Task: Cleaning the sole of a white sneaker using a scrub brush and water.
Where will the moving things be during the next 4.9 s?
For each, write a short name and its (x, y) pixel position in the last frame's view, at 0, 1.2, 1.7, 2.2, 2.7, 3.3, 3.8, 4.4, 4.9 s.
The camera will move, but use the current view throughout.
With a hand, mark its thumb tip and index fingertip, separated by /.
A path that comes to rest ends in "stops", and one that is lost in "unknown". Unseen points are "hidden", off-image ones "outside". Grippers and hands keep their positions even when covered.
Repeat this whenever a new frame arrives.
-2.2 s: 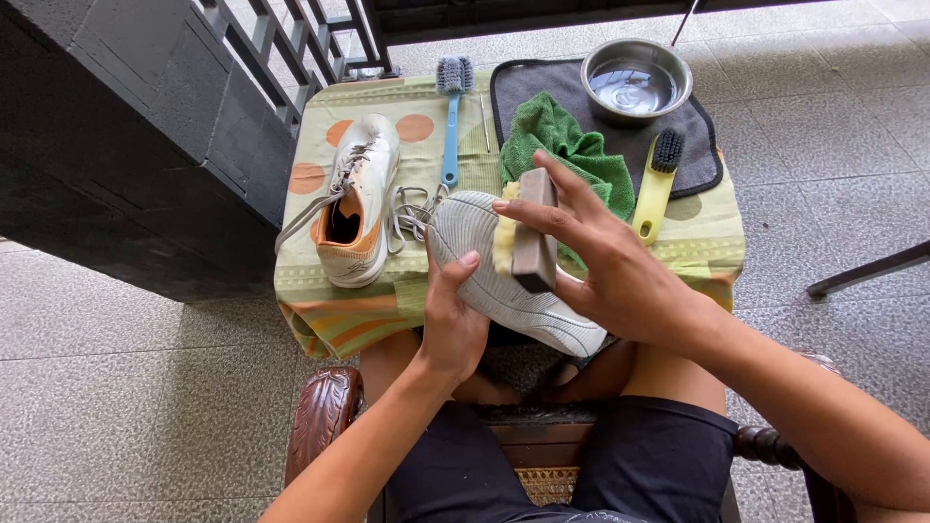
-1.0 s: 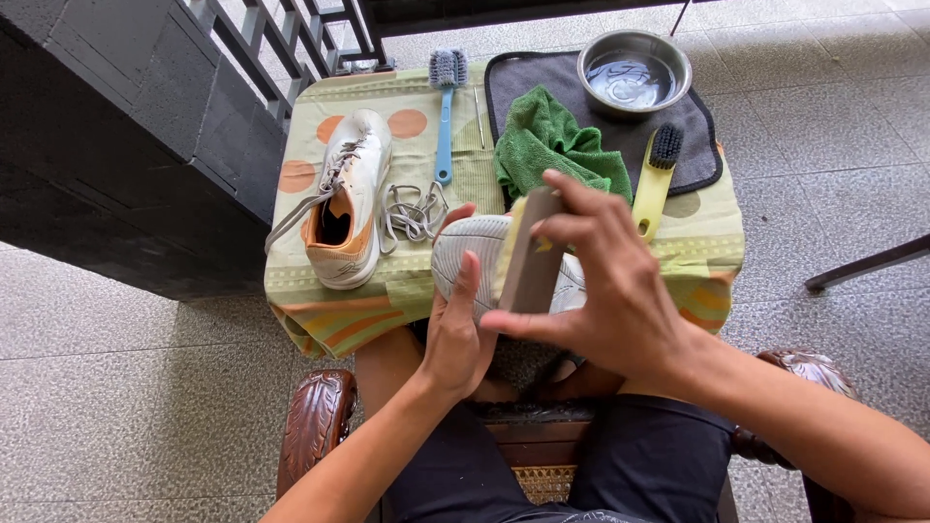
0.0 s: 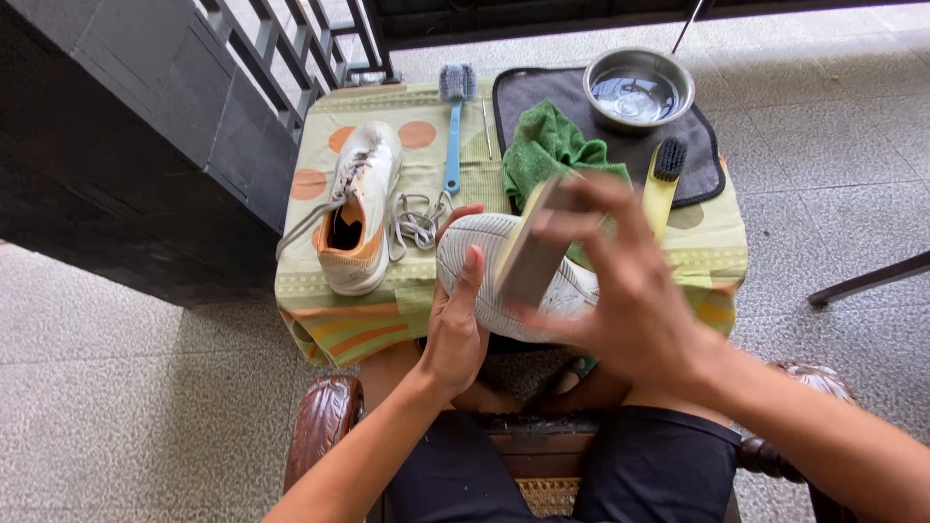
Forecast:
white sneaker with ridged sole: (506, 279) (510, 277) (514, 272) (553, 270) (556, 268) (546, 284) (543, 283) (542, 286) (548, 292)
wooden block scrub brush with yellow bristles: (536, 244) (520, 276) (525, 266) (569, 179) (546, 181) (552, 192) (525, 232) (566, 180) (561, 183)
left hand: (468, 248)/(486, 211) (473, 249)/(495, 217) (471, 243)/(497, 214) (464, 185)/(519, 177) (474, 183)/(522, 177) (480, 207)/(523, 200) (472, 206)/(525, 198) (504, 218)/(555, 222) (511, 219)/(567, 215)
right hand: (517, 310)/(543, 224) (510, 345)/(520, 256) (513, 329)/(534, 241) (537, 230)/(562, 152) (526, 240)/(537, 163) (531, 250)/(549, 177) (515, 300)/(520, 213) (547, 237)/(561, 160) (540, 239)/(556, 165)

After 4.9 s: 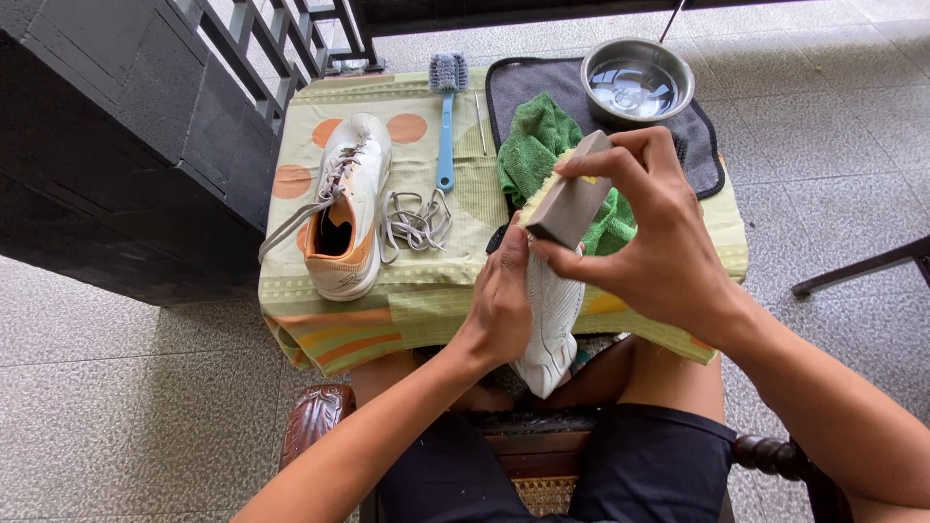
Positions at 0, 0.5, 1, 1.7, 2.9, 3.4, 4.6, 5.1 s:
white sneaker with ridged sole: (552, 305) (549, 304) (547, 312) (539, 322) (545, 298) (546, 296) (558, 300) (553, 300)
wooden block scrub brush with yellow bristles: (568, 190) (565, 191) (568, 198) (567, 231) (570, 191) (565, 214) (559, 230) (590, 181)
left hand: (515, 229)/(570, 222) (514, 230)/(567, 222) (517, 234)/(552, 218) (516, 224)/(553, 237) (490, 218)/(529, 207) (500, 225)/(545, 220) (495, 219)/(542, 209) (500, 220)/(541, 210)
right hand: (544, 250)/(562, 171) (540, 254)/(560, 171) (543, 263)/(554, 180) (549, 309)/(548, 215) (533, 254)/(560, 173) (536, 290)/(555, 197) (532, 305)/(535, 209) (544, 256)/(568, 161)

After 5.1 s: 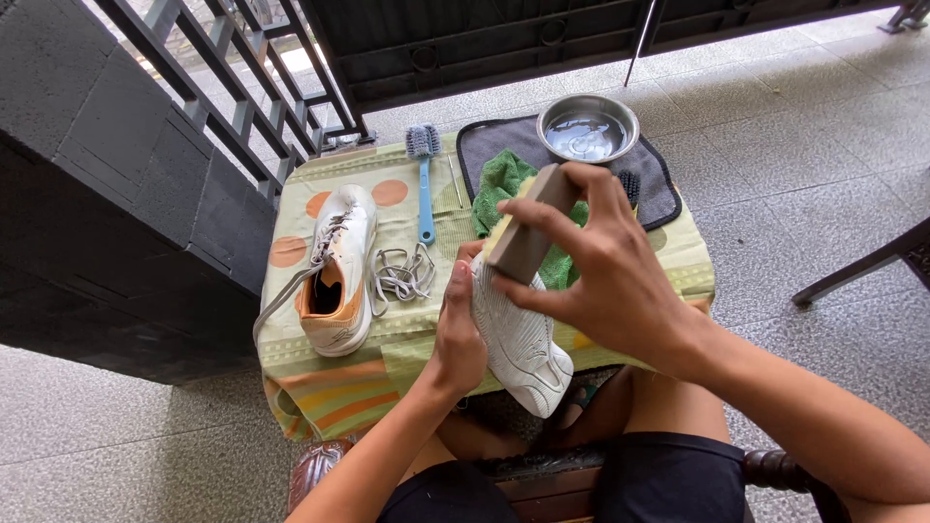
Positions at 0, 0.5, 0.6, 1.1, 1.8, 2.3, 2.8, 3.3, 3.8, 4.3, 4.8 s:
white sneaker with ridged sole: (519, 331) (518, 330) (514, 331) (509, 330) (506, 339) (503, 343) (508, 338) (498, 329) stops
wooden block scrub brush with yellow bristles: (530, 224) (515, 263) (524, 237) (525, 228) (519, 260) (513, 260) (510, 286) (497, 302) (500, 288) (518, 258) (517, 238)
left hand: (461, 265)/(500, 252) (463, 271)/(511, 260) (469, 272)/(512, 272) (457, 267)/(499, 258) (462, 263)/(516, 239) (470, 267)/(512, 228) (465, 261)/(507, 262) (448, 255)/(495, 250) stops
right hand: (502, 292)/(508, 209) (504, 340)/(487, 248) (501, 308)/(501, 221) (500, 295)/(503, 209) (513, 333)/(484, 242) (514, 333)/(483, 238) (504, 360)/(483, 273) (488, 376)/(460, 292) (487, 362)/(472, 279) (499, 331)/(495, 243) (498, 306)/(492, 218)

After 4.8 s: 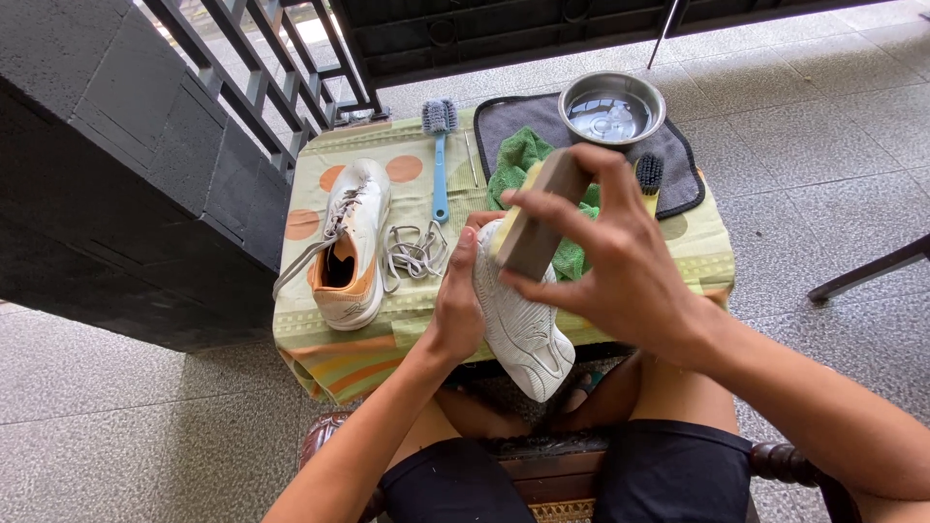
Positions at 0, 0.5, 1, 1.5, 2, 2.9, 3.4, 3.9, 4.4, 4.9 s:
white sneaker with ridged sole: (519, 312) (518, 310) (517, 300) (521, 305) (508, 301) (511, 305) (501, 299) stops
wooden block scrub brush with yellow bristles: (539, 216) (538, 221) (522, 249) (514, 280) (514, 277) (525, 254) (507, 290) (515, 273) (534, 237) (529, 231)
left hand: (469, 232)/(514, 227) (465, 228)/(517, 222) (459, 227)/(503, 218) (460, 230)/(505, 225) (449, 225)/(498, 220) (453, 228)/(498, 223) (449, 228)/(489, 217) (441, 225)/(479, 215) (435, 223)/(471, 211) (425, 220)/(463, 212)
right hand: (515, 285)/(514, 194) (516, 291)/(516, 205) (512, 322)/(495, 235) (501, 353)/(478, 268) (503, 349)/(481, 267) (511, 323)/(497, 241) (497, 362)/(472, 281) (497, 337)/(484, 266) (505, 294)/(509, 223) (505, 293)/(503, 215)

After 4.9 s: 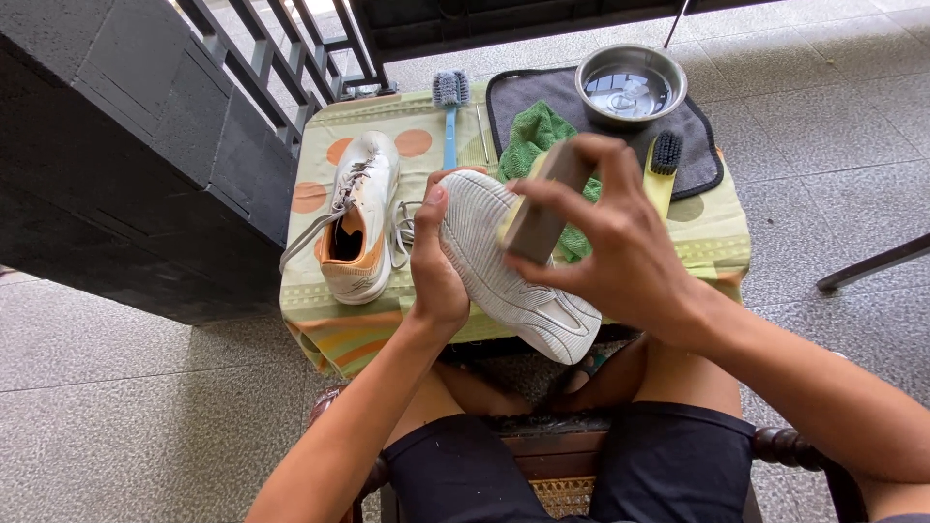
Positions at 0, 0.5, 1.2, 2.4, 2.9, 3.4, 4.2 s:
white sneaker with ridged sole: (511, 272) (506, 256) (503, 262) (501, 261) (497, 264) (479, 252) (480, 252)
wooden block scrub brush with yellow bristles: (545, 203) (563, 188) (539, 210) (555, 184) (520, 242) (505, 276) (524, 238)
left hand: (437, 190)/(476, 183) (479, 235)/(480, 165) (451, 221)/(475, 177) (442, 218)/(496, 176) (442, 220)/(474, 165) (430, 216)/(453, 156) (416, 211)/(446, 153)
right hand: (517, 268)/(519, 186) (524, 255)/(533, 162) (511, 272)/(515, 185) (514, 239)/(527, 152) (496, 302)/(486, 217) (476, 342)/(464, 263) (494, 299)/(494, 215)

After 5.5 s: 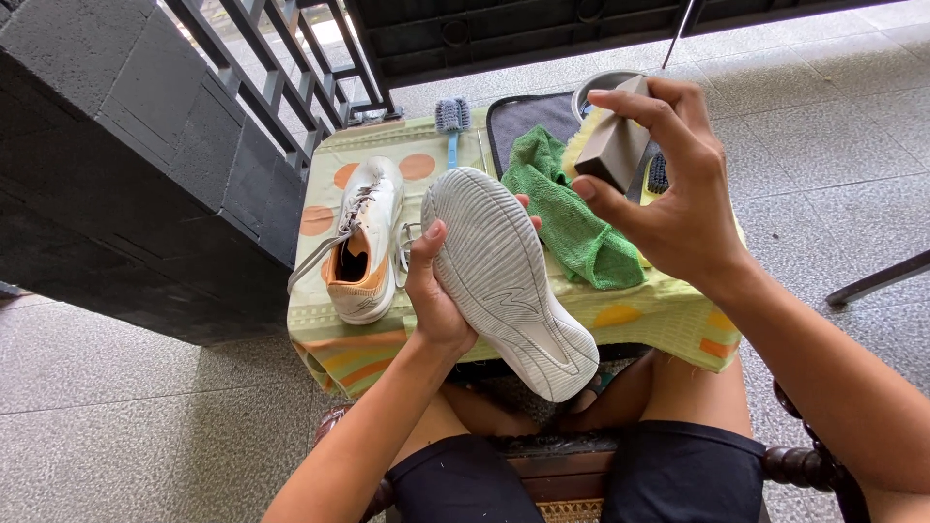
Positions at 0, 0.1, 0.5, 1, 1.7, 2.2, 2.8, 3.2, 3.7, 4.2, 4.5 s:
white sneaker with ridged sole: (506, 285) (507, 283) (504, 281) (510, 282) (503, 282) (522, 288) (535, 299) (534, 297) (528, 311) stops
wooden block scrub brush with yellow bristles: (610, 138) (595, 147) (555, 194) (552, 191) (540, 243) (558, 214) (562, 224) (570, 197) (547, 238) stops
left hand: (439, 226)/(506, 198) (436, 228)/(498, 198) (434, 233)/(477, 210) (458, 251)/(488, 206) (469, 263)/(468, 198) (497, 272)/(487, 205) (526, 282)/(516, 212) (499, 269)/(521, 209) (489, 245)/(523, 206) (496, 244)/(519, 201) (484, 241)/(516, 201)
right hand: (576, 182)/(597, 100) (562, 198)/(584, 110) (521, 246)/(537, 167) (520, 248)/(538, 163) (507, 282)/(531, 218) (522, 241)/(554, 193) (527, 257)/(555, 193) (534, 234)/(559, 168) (520, 314)/(508, 222) (523, 319)/(503, 229) (516, 309)/(519, 230)

